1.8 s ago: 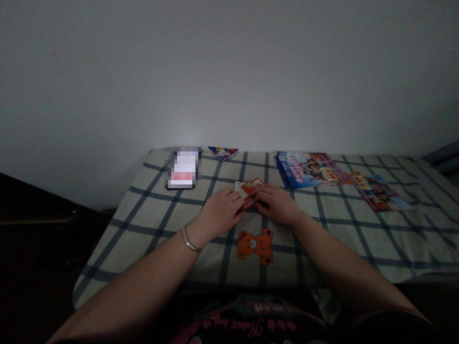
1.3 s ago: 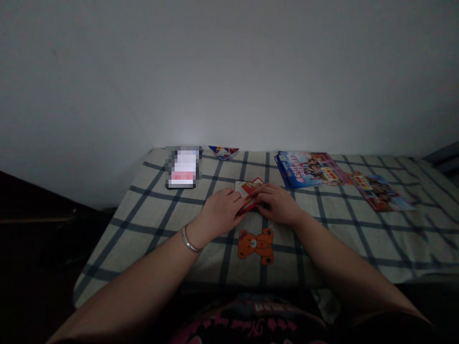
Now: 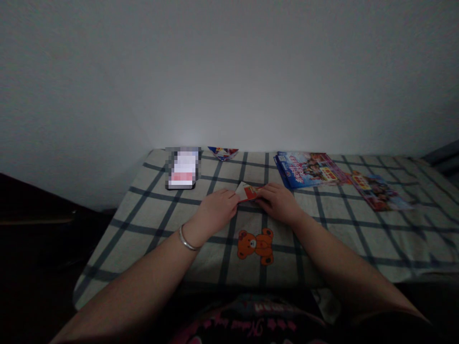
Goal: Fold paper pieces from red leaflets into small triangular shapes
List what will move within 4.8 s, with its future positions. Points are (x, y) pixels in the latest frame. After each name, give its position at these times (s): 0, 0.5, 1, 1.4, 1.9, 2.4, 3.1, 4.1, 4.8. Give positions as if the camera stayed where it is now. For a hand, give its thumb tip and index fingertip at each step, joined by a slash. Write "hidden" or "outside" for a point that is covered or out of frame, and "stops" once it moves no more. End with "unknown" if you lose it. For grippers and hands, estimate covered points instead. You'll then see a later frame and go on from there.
left hand: (234, 204)/(235, 204) (237, 200)/(237, 201) (235, 199)/(236, 200) (236, 198)/(236, 198) (239, 199)/(244, 197) (249, 213)/(252, 197) (248, 211)/(250, 194) (237, 206)/(234, 203) (233, 200)/(228, 203)
right hand: (256, 201)/(253, 199) (256, 199)/(255, 197) (255, 195)/(256, 196) (255, 193)/(257, 194) (257, 190)/(258, 191) (262, 186)/(260, 186) (258, 198)/(250, 194) (274, 190)/(270, 189) (273, 190)/(273, 190)

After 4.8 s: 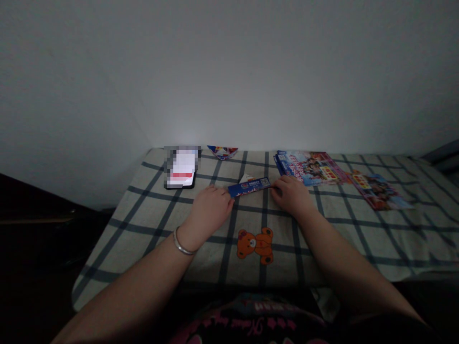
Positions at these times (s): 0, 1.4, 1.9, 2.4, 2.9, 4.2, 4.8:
folded red, white and blue leaflet paper: (248, 186) (246, 192) (249, 195) (249, 196) (247, 196) (244, 197) (242, 199)
left hand: (232, 200)/(227, 203) (233, 197)/(236, 195) (239, 203)/(245, 203) (239, 204)/(245, 201) (237, 204)/(242, 197) (225, 194)/(236, 185) (226, 190)/(229, 191)
right hand: (272, 189)/(273, 189) (265, 194)/(261, 194) (263, 194)/(263, 190) (260, 198)/(258, 189) (256, 199)/(254, 197) (259, 196)/(251, 184) (258, 202)/(253, 196)

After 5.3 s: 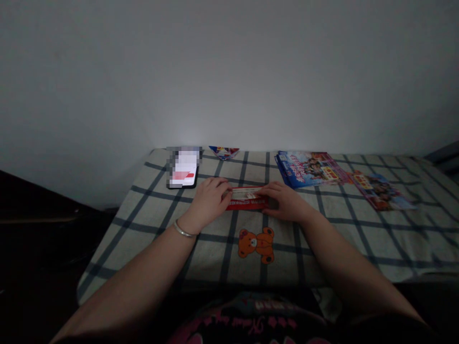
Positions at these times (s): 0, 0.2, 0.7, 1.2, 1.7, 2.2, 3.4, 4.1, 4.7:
folded red, white and blue leaflet paper: (243, 199) (245, 200) (245, 197) (249, 200) (249, 199) (247, 196) (245, 189) stops
left hand: (230, 192)/(231, 190) (233, 195)/(237, 192) (234, 198)/(235, 197) (244, 214)/(247, 204) (251, 220)/(246, 208) (246, 211)/(244, 210) (244, 209)/(251, 206) (245, 210)/(250, 206) (249, 214)/(254, 205)
right hand: (264, 210)/(255, 195) (263, 209)/(255, 195) (263, 209)/(253, 195) (261, 206)/(252, 193) (260, 208)/(251, 196) (265, 208)/(252, 195) (260, 201)/(255, 198) (257, 196)/(257, 197) (257, 195)/(256, 195)

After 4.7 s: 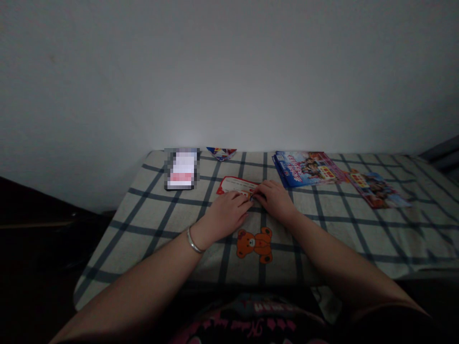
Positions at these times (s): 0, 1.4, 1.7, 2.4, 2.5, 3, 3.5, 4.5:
left hand: (247, 214)/(252, 205) (243, 213)/(247, 207) (244, 212)/(247, 207) (244, 213)/(248, 207) (244, 213)/(249, 207) (243, 213)/(249, 205) (239, 207)/(250, 184) (240, 208)/(246, 185)
right hand: (255, 195)/(255, 195) (256, 191)/(255, 187) (255, 199)/(255, 177) (263, 194)/(260, 171) (265, 193)/(260, 171) (259, 193)/(256, 174) (257, 198)/(248, 181) (253, 200)/(246, 189)

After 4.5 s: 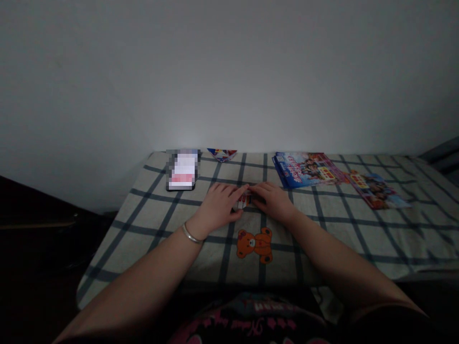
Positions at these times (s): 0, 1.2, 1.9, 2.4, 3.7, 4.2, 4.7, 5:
left hand: (240, 209)/(246, 186) (241, 202)/(248, 190) (241, 203)/(248, 197) (243, 201)/(245, 195) (240, 203)/(245, 202) stops
right hand: (253, 200)/(246, 189) (258, 193)/(256, 193) (253, 198)/(249, 196) (246, 219)/(245, 195) (254, 201)/(248, 198) (254, 200)/(253, 201) (254, 197)/(250, 195) (252, 199)/(248, 196)

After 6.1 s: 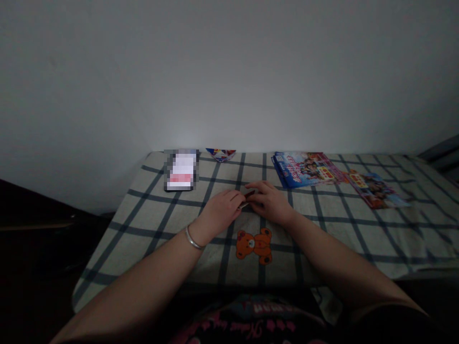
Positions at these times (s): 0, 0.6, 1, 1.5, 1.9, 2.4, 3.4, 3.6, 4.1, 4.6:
folded red, white and blue leaflet paper: (246, 200) (246, 200) (246, 201) (245, 201) (246, 196) (246, 190) (245, 186) (245, 185) (249, 186) (254, 187)
left hand: (240, 206)/(243, 204) (240, 206)/(242, 203) (239, 205)/(243, 200) (242, 204)/(239, 202) (237, 200)/(234, 199) (228, 191)/(233, 188) (244, 215)/(250, 202) (243, 212)/(248, 199) (241, 213)/(247, 208) (243, 219)/(245, 215)
right hand: (251, 202)/(246, 202) (251, 200)/(250, 202) (251, 202)/(248, 200) (252, 200)/(250, 201) (257, 195)/(255, 195) (261, 192)/(259, 192) (263, 199)/(252, 197) (259, 200)/(248, 197) (254, 201)/(249, 202) (252, 203)/(250, 204)

